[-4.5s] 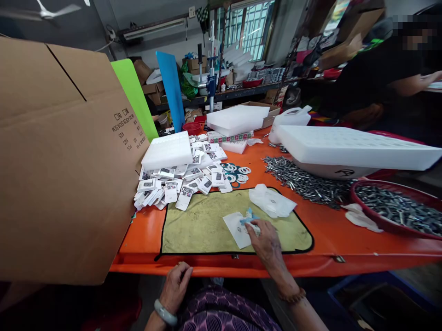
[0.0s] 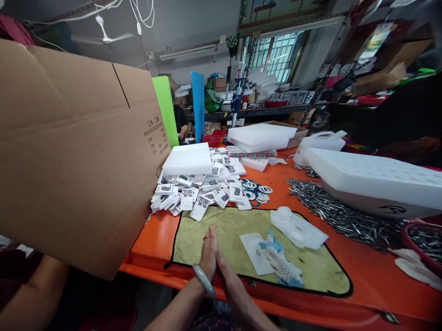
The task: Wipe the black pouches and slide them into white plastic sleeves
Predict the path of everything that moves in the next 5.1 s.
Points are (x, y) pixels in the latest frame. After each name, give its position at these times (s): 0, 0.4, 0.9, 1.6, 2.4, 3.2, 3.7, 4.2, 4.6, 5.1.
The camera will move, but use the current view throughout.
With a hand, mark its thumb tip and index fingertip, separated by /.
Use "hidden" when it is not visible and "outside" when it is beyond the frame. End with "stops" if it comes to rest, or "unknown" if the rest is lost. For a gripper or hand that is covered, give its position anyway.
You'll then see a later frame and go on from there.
small white printed box: hidden hidden (224, 196) (215, 229) (217, 233) stops
small white printed box: (200, 208) (200, 208) (200, 208) (200, 208) (202, 202) (189, 218) (191, 231) (197, 236) (231, 214) (250, 212)
small white printed box: hidden (236, 192) (236, 192) (236, 192) (239, 191) (221, 208) stops
small white printed box: hidden hidden hidden (244, 198) (244, 198) (231, 214) (227, 205) stops
left hand: (218, 233)/(221, 226) (192, 243)/(189, 233) (193, 242)/(188, 231) (192, 242)/(188, 231) (201, 212)/(201, 201) (187, 223)/(187, 221) (180, 218)/(186, 224) (194, 229)/(201, 229) (203, 228)/(204, 228) (219, 230)/(207, 222)

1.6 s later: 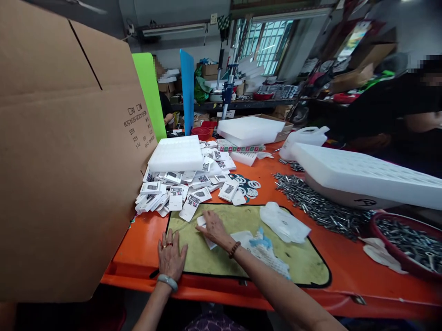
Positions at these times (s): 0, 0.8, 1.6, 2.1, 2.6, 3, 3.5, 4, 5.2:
small white printed box: (207, 232) (209, 236) (209, 236) (209, 236) (209, 236) (209, 236) (211, 233) (197, 225) (174, 229)
small white printed box: (189, 208) (192, 201) (179, 221) (181, 237) (188, 242) (223, 214) (242, 210) stops
small white printed box: (229, 190) (231, 188) (213, 209) (213, 212) (213, 212) (213, 212) (214, 210) (212, 221) (193, 222)
small white printed box: (238, 198) (238, 198) (224, 217) (224, 214) (224, 214) (224, 214) (224, 214) (225, 209) (209, 225)
left hand: (183, 244)/(177, 233) (191, 212)/(191, 199) (177, 227)/(177, 224) (169, 225)/(175, 229) (185, 237)/(192, 233) (194, 233)/(195, 230) (210, 231)/(198, 222) (193, 220)/(189, 208) (177, 227)/(173, 228)
right hand: (198, 227)/(203, 215) (229, 188)/(236, 181) (214, 207)/(215, 194) (186, 235)/(184, 232) (191, 247)/(192, 244) (224, 219)/(226, 220) (214, 215)/(215, 204) (216, 219)/(217, 212) (207, 199)/(202, 196)

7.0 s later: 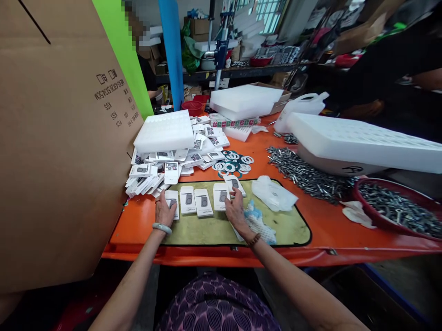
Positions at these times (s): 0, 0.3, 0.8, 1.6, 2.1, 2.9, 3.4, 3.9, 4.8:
small white printed box: (171, 204) (172, 200) (164, 203) (138, 208) (131, 215) stops
small white printed box: (187, 200) (187, 200) (179, 199) (151, 203) hidden hidden hidden hidden hidden
small white printed box: (203, 202) (203, 202) (194, 201) (163, 210) (161, 200) stops
small white printed box: (221, 196) (216, 198) (209, 198) (175, 201) (150, 205) (148, 201) (150, 197) (149, 203) (149, 203)
small white printed box: (171, 172) (171, 172) (171, 172) (171, 172) (171, 172) (174, 175) (167, 180) stops
small white printed box: hidden hidden hidden hidden hidden hidden hidden (188, 168) (178, 207)
small white printed box: hidden hidden hidden hidden hidden hidden hidden (195, 161) (204, 178)
left hand: (175, 204)/(167, 191) (181, 207)/(174, 195) (176, 212)/(167, 197) (142, 216)/(140, 204) (158, 215)/(145, 202) (163, 209)/(155, 195) (162, 205)/(159, 196) (171, 201)/(168, 193) (178, 214)/(172, 205)
right hand: (228, 199)/(231, 187) (217, 205)/(218, 192) (210, 204)/(215, 192) (174, 211)/(183, 194) (166, 183)/(167, 178) (170, 163)/(176, 172) (190, 163)/(185, 155) (190, 167)/(190, 155) unknown

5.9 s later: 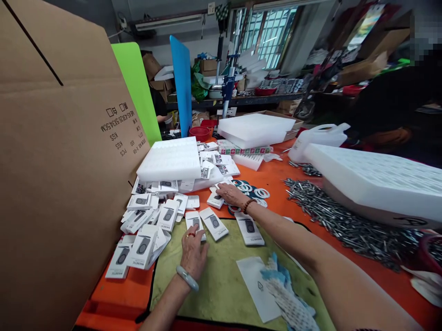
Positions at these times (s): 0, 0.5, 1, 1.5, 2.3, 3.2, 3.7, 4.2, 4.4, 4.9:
small white printed box: (249, 229) (249, 229) (249, 229) (249, 229) (217, 217) (208, 212) stops
small white printed box: (215, 200) (215, 200) (214, 197) (203, 214) (203, 214) hidden hidden hidden hidden hidden
small white printed box: hidden hidden (190, 220) (179, 209) (184, 226) (185, 222) stops
left hand: (202, 244)/(204, 231) (192, 234)/(186, 219) (190, 237)/(189, 220) (182, 225)/(180, 211) (191, 239)/(186, 226) (180, 260)/(176, 249) (197, 263)/(193, 251) (194, 262)/(191, 251) (191, 267)/(190, 255) (184, 271)/(184, 260)
right hand: (221, 192)/(219, 194) (200, 186)/(203, 187) (211, 197)/(221, 187) (225, 206)/(227, 196) (215, 226)/(221, 203) unknown

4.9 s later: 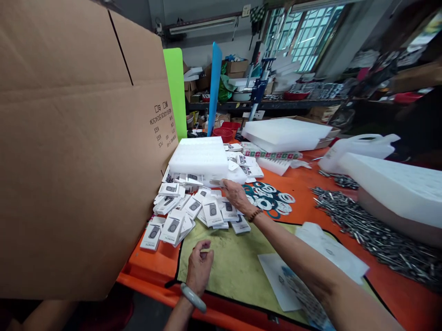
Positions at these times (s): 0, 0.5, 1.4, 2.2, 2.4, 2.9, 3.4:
blue and white work glove: (304, 296) (304, 296) outside outside stops
stack of white plastic sleeves: (331, 251) (331, 251) (331, 251) (331, 251) (331, 251) (322, 246) (311, 271)
left hand: (213, 251)/(211, 243) (234, 262)/(230, 253) (230, 218)/(234, 202) (250, 279)/(242, 259) (256, 286)/(243, 263) (279, 300)/(263, 280) (298, 272)/(291, 270)
right hand: (224, 187)/(221, 184) (264, 212)/(262, 201) (355, 291)/(342, 285) (360, 278)/(354, 280) (360, 262)/(352, 262) (347, 260)/(345, 255) (338, 267)/(338, 272)

